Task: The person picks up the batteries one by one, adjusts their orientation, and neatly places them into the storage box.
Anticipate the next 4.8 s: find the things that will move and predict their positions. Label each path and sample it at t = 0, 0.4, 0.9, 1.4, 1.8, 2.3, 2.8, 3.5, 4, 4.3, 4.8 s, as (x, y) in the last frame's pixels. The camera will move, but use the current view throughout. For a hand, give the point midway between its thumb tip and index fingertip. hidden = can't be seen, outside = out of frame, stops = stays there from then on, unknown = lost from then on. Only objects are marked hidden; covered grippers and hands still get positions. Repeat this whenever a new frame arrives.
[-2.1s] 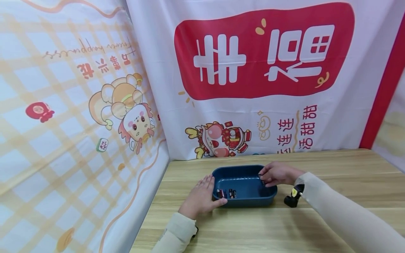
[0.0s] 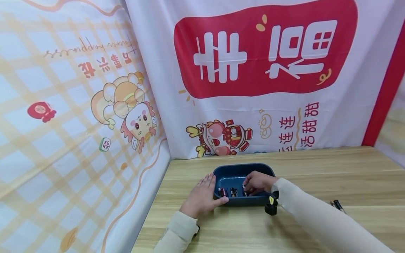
right hand: (240, 187) (238, 189) (237, 190) (235, 189) (235, 190) (236, 190) (237, 189) (242, 186) (249, 182) (254, 180) (265, 179)

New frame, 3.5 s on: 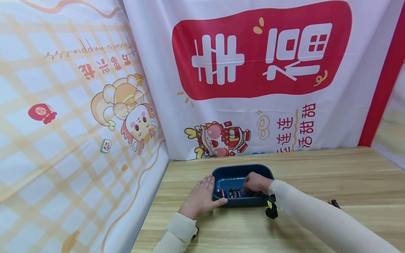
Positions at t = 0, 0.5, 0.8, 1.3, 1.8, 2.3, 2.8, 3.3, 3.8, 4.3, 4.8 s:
right hand: (240, 188) (247, 183) (253, 181) (263, 179) (275, 182) (288, 181) (301, 183) (313, 186) (323, 190) (329, 194) (332, 199)

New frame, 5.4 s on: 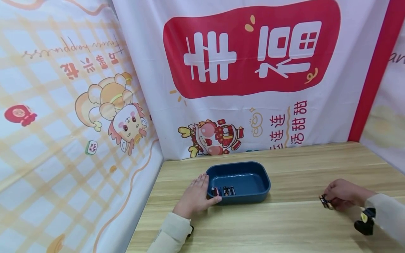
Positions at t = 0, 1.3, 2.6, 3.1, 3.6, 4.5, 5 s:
black and gold AA battery: (328, 201) (327, 196) (298, 174) (283, 171) (272, 171) (257, 176) (251, 180)
right hand: (321, 197) (322, 193) (291, 171) (278, 167) (267, 168) (252, 172) (246, 175)

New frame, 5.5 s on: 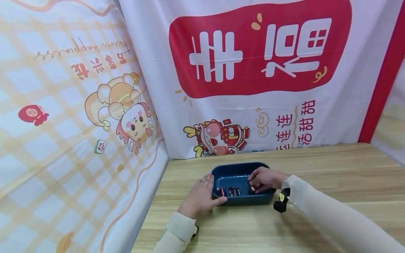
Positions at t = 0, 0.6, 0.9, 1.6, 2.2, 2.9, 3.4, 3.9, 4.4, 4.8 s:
black and gold AA battery: (251, 186) (246, 190) (244, 190) stops
right hand: (246, 181) (241, 186) (240, 188) (239, 188) (239, 189) (243, 186) (253, 179) (265, 177) (278, 179) (294, 181)

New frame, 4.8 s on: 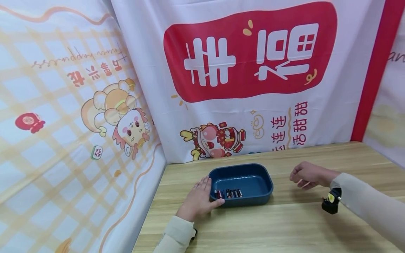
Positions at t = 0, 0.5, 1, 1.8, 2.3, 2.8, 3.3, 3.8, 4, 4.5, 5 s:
black and gold AA battery: (327, 202) (327, 202) (327, 202) (328, 204) (325, 205) (322, 202) (315, 199) (301, 185) (296, 183) (284, 176) (270, 171)
right hand: (289, 180) (305, 183) (318, 189) (322, 199) (318, 201) (316, 199) (311, 196) (296, 184) (290, 181) (279, 174) (264, 169)

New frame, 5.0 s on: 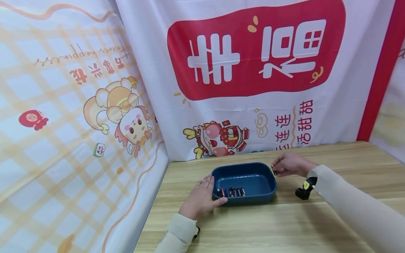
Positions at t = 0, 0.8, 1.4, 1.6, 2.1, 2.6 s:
black and gold AA battery: (274, 170) (256, 176) (251, 182) (250, 185) (248, 188) (246, 189)
right hand: (268, 168) (251, 175) (246, 180) (245, 182) (244, 186) (243, 188)

